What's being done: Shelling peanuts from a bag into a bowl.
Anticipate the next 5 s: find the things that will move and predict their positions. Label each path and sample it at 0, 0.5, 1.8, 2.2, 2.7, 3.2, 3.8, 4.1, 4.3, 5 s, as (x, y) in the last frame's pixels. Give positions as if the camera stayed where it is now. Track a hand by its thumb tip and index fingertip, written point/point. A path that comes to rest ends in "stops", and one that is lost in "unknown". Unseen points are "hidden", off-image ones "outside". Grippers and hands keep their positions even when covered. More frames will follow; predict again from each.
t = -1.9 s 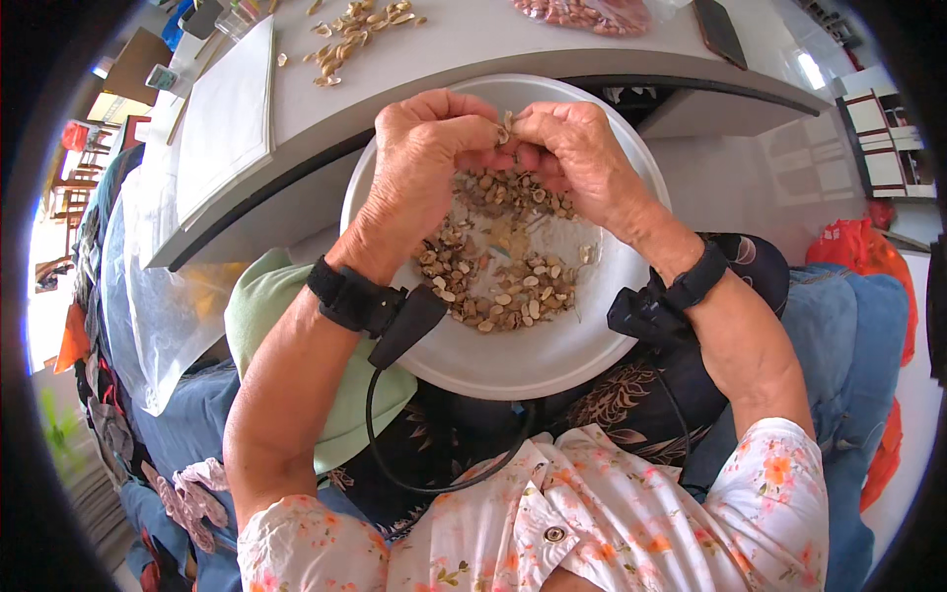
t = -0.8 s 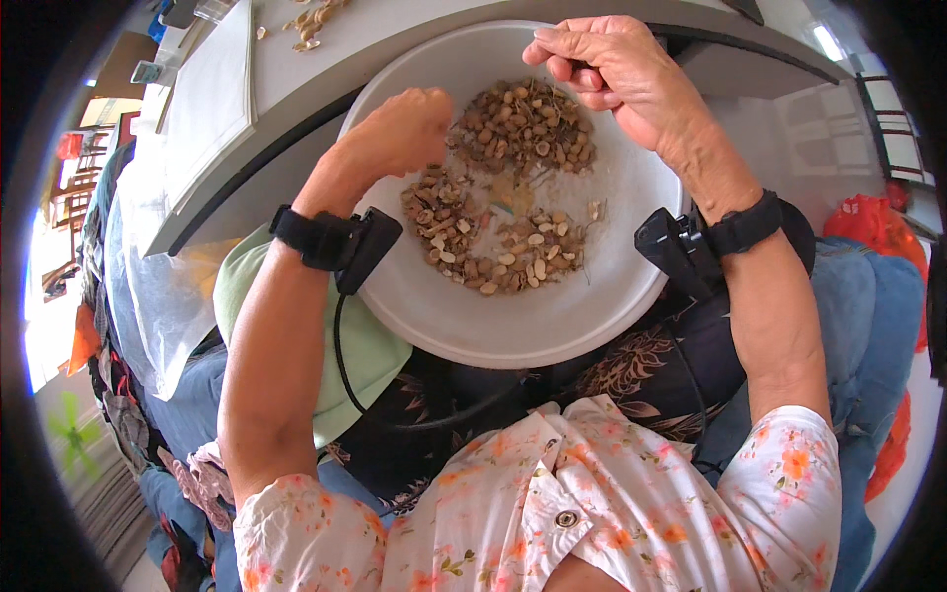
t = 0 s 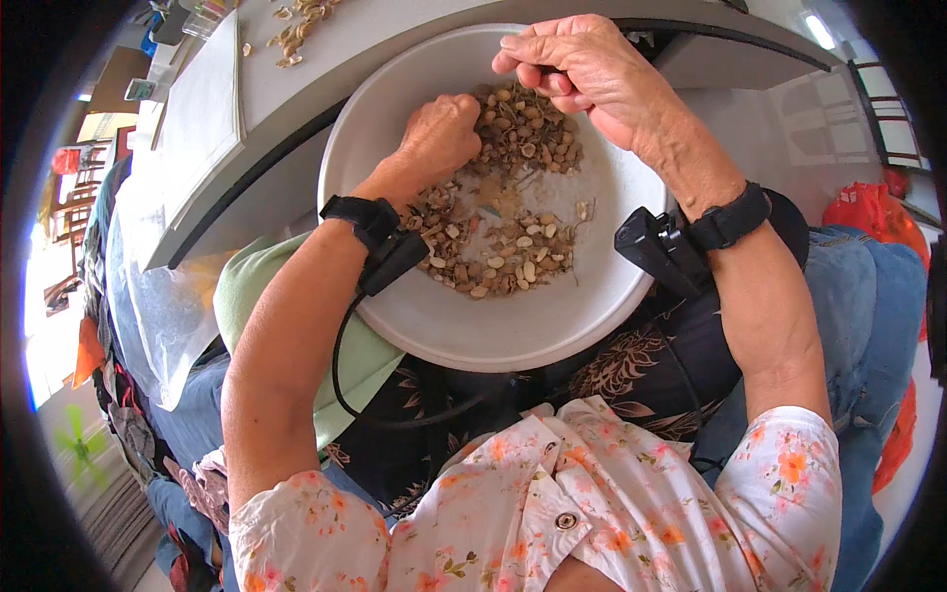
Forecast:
tan peanut pod: hidden (455, 69) (468, 63) (469, 64) (470, 58) (467, 56) (465, 52) (461, 69) stops
left hand: (464, 131)/(459, 125) (452, 65)/(450, 69) (460, 71)/(471, 57) (465, 73)/(474, 60) (460, 71)/(469, 51) (458, 63)/(470, 49) (463, 64)/(474, 50) (468, 80)/(482, 69) (465, 85)/(480, 75) (458, 70)/(464, 70)
right hand: (510, 45)/(506, 69) (512, 44)/(508, 65) (482, 68)/(488, 78) (480, 60)/(491, 85) (479, 60)/(482, 69) (480, 68)/(478, 64) (474, 56)/(476, 62) (452, 86)/(455, 82) (454, 86)/(457, 83) (468, 64)/(483, 105)

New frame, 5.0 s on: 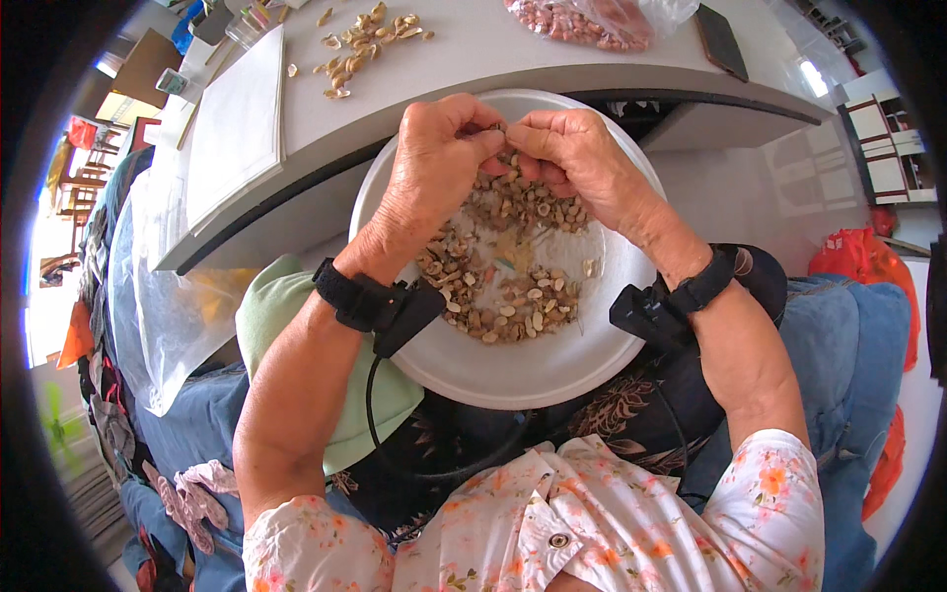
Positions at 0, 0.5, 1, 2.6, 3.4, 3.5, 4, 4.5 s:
tan peanut pod: (502, 130) (507, 146) (510, 153) (493, 118) (525, 130) (523, 132) (517, 141) (501, 139)
left hand: (499, 133)/(503, 133) (504, 153)/(513, 149) (506, 163)/(509, 154) (484, 110)/(505, 112) (509, 131)/(516, 116) (506, 155)/(526, 140) (506, 143)/(518, 142) (494, 128)/(505, 135)
right hand: (512, 131)/(518, 168) (521, 148)/(535, 178) (519, 153)/(531, 186) (504, 291)/(492, 299) (536, 127)/(514, 156) (539, 120)/(515, 149) (532, 128)/(507, 149) (520, 127)/(503, 140)

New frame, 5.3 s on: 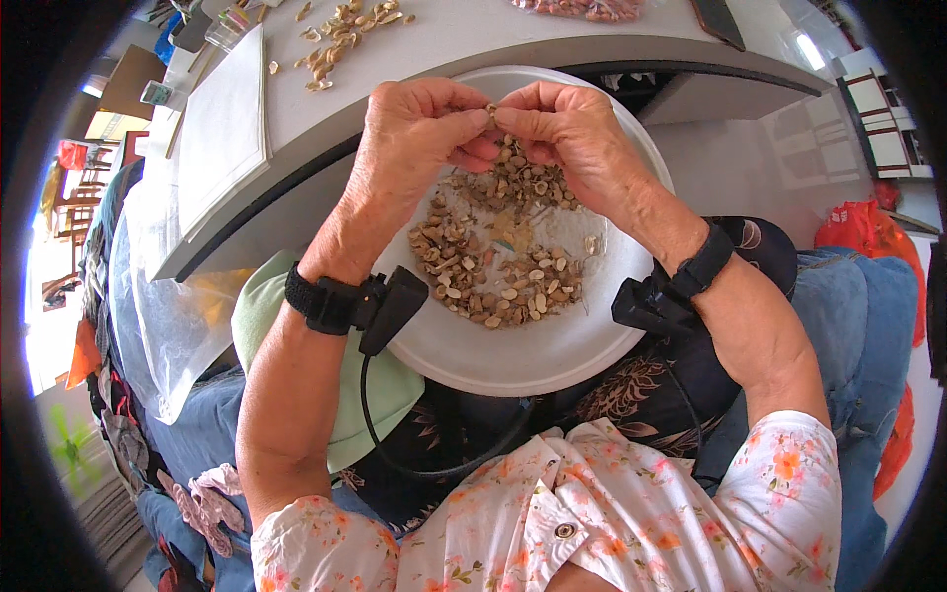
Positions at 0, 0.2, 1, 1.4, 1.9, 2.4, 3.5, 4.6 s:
tan peanut pod: (491, 111) (491, 112) (484, 119) (482, 118) (483, 118) (481, 118) (479, 131) (496, 97)
left hand: (484, 111)/(496, 107) (487, 115)/(497, 113) (473, 115)/(490, 118) (471, 115)/(487, 115) (473, 119)/(489, 119) (471, 113)/(492, 117) (468, 121)/(480, 128) (495, 106)/(503, 95)
right hand: (501, 113)/(500, 119) (499, 114)/(501, 121) (488, 128)/(496, 133) (485, 126)/(495, 133) (489, 120)/(495, 147) (478, 120)/(490, 145) (489, 118)/(487, 153) (523, 78)/(507, 121)

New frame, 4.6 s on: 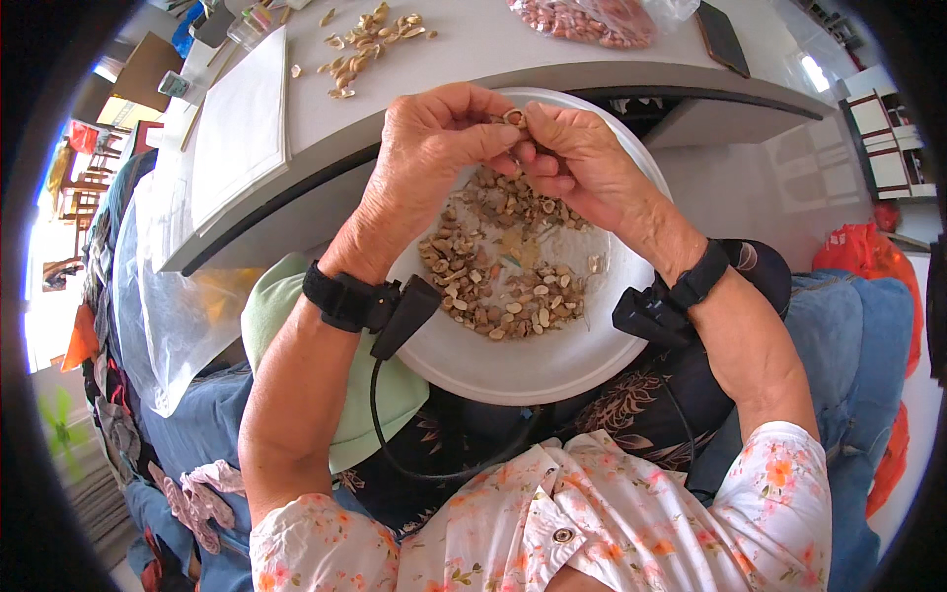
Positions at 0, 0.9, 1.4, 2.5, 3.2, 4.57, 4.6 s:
tan peanut pod: (513, 118) (522, 144) (522, 149) hidden hidden hidden hidden
left hand: (513, 127)/(519, 117) (504, 163)/(509, 151) (501, 176)/(513, 167) (443, 198)/(444, 185) (457, 191)/(470, 184) (489, 162)/(495, 165) (490, 158)/(498, 161)
right hand: (540, 102)/(522, 141) (521, 131)/(505, 155) (519, 136)/(502, 160) (578, 98)/(552, 107) (561, 106)/(539, 118) stops

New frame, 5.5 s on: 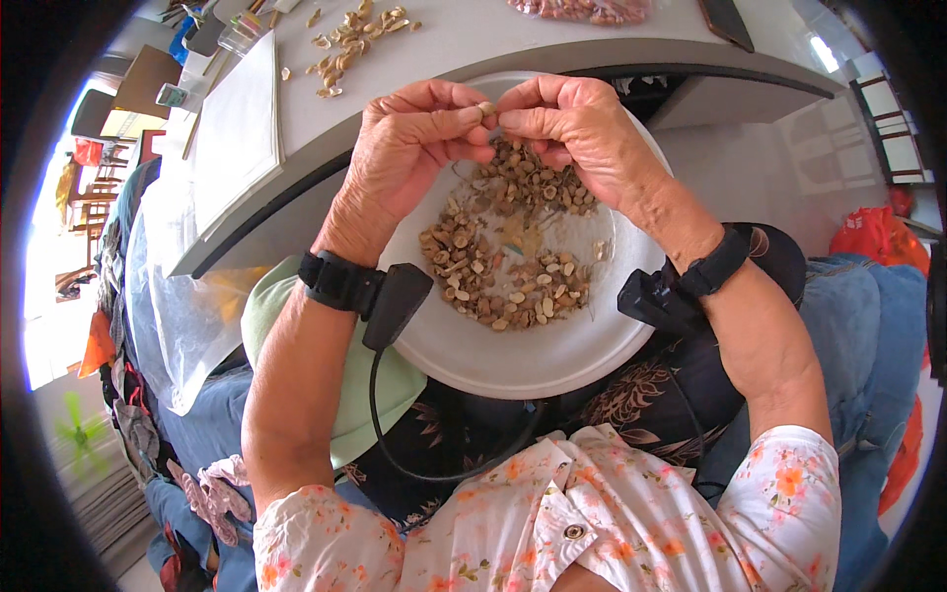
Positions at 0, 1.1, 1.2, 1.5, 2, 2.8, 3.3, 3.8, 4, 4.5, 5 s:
small brown peanut pod: (488, 114) (494, 117) (493, 116) (494, 126) (494, 120) (497, 105) (500, 107) stops
left hand: (466, 108)/(482, 102) (487, 120)/(495, 127) (489, 122)/(494, 122) (487, 130)/(493, 137) (483, 120)/(493, 128) (467, 99)/(490, 106) (470, 102)/(490, 106) (488, 113)/(502, 110) (490, 125)/(501, 115) (487, 130)/(501, 116) (484, 121)/(492, 107)
right hand: (503, 118)/(501, 120) (505, 126)/(507, 132) (505, 125)/(505, 133) (504, 132)/(506, 146) (504, 121)/(507, 139) (519, 102)/(513, 113) (520, 100)/(512, 110) (522, 98)/(514, 116) (521, 101)/(508, 120) stops

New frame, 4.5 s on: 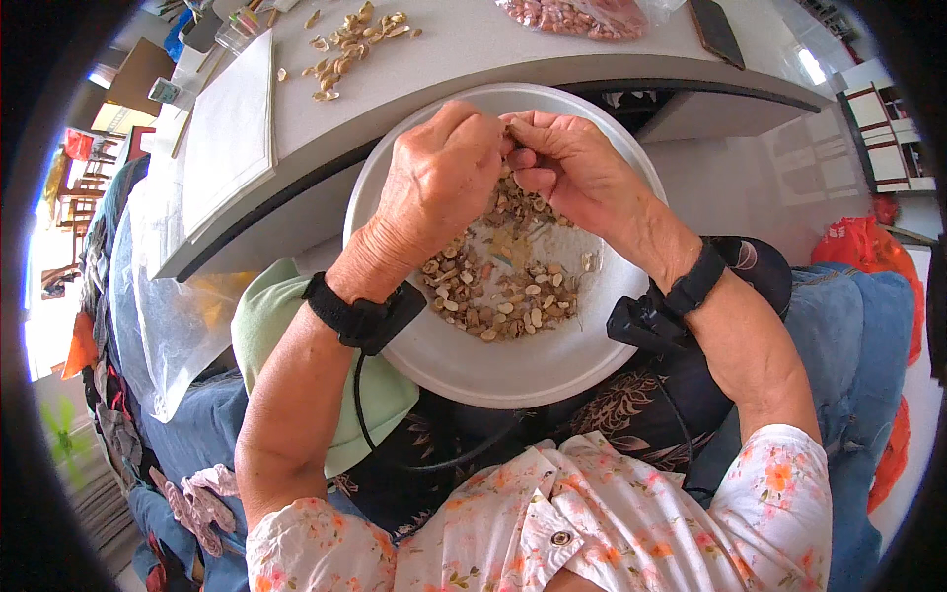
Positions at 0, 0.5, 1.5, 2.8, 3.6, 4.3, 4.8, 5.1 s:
left hand: (486, 141)/(501, 127) (484, 132)/(492, 119) (475, 158)/(472, 172) (491, 123)/(502, 132) (503, 132)/(511, 137) (497, 128)/(514, 133) (503, 124)/(516, 131) (503, 135)/(513, 138)
right hand: (521, 118)/(503, 130) (521, 118)/(500, 134) (528, 118)/(509, 121) (526, 114)/(517, 145) (520, 118)/(525, 146) (523, 119)/(524, 146) (531, 113)/(526, 140) (522, 123)/(528, 151)

